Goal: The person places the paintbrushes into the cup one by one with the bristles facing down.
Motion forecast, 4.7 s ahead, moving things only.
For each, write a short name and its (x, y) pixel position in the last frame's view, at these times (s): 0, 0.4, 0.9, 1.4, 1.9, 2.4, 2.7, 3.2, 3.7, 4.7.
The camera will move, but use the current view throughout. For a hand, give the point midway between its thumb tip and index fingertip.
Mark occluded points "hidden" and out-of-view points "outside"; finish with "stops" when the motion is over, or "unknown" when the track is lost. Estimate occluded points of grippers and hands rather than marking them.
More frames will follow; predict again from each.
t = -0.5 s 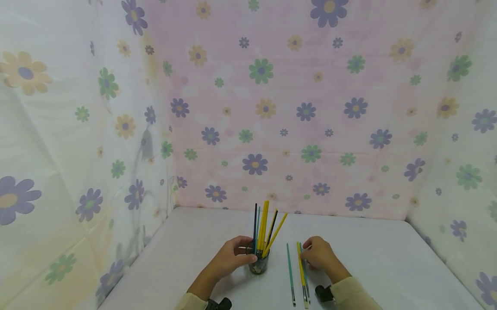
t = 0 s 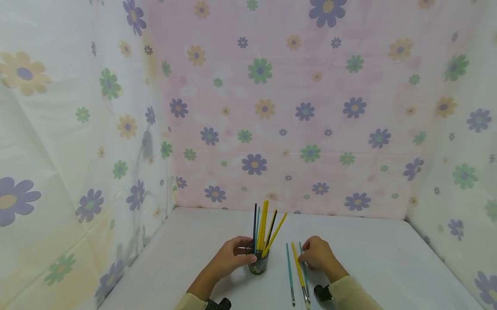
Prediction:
thin teal paintbrush: (305, 273) (309, 273) (318, 272) (324, 265) (323, 259) (320, 241) (316, 230) (298, 219) (280, 224) (270, 237)
right hand: (297, 256) (301, 257) (309, 254) (317, 244) (319, 234) (320, 222) (317, 213) (301, 205) (281, 212) (274, 225)

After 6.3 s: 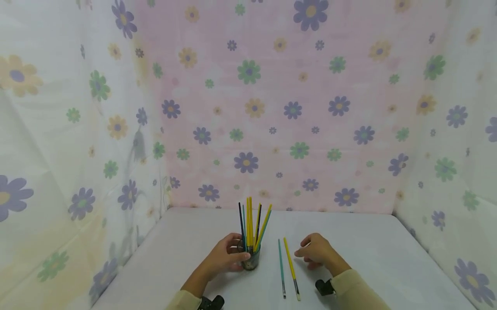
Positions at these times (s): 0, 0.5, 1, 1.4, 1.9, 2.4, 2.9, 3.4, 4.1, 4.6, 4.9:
yellow paintbrush: (292, 270) (292, 270) (292, 270) (292, 269) (293, 269) (295, 263) (294, 247) (289, 233) (276, 217) (265, 224) (262, 232)
right hand: (295, 250) (290, 250) (287, 252) (285, 253) (285, 253) (287, 245) (288, 228) (284, 214) (277, 202) (264, 211) (261, 218)

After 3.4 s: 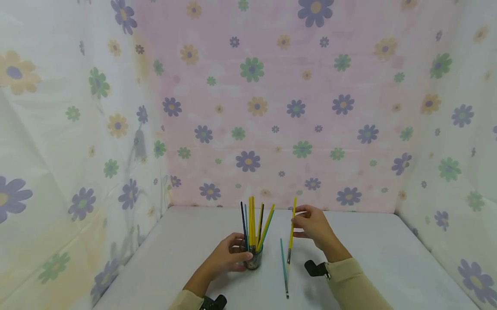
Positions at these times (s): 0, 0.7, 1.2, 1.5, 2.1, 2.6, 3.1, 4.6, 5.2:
yellow paintbrush: (292, 233) (279, 217) (268, 224) (265, 231) stops
right hand: (287, 214) (280, 202) (266, 211) (263, 218) (261, 224) (271, 225) (291, 235) (275, 253) (277, 252)

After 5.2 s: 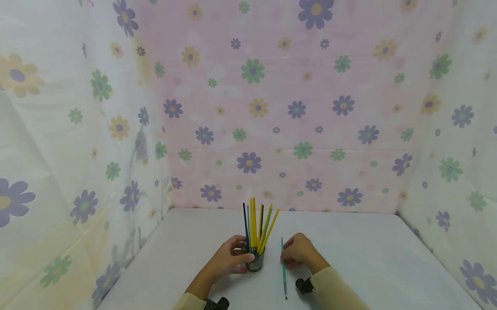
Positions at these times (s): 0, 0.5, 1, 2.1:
teal paintbrush with dark bristles: (284, 269) (287, 261) (289, 237) (272, 232)
right hand: (279, 253) (280, 243) (285, 220) (272, 223)

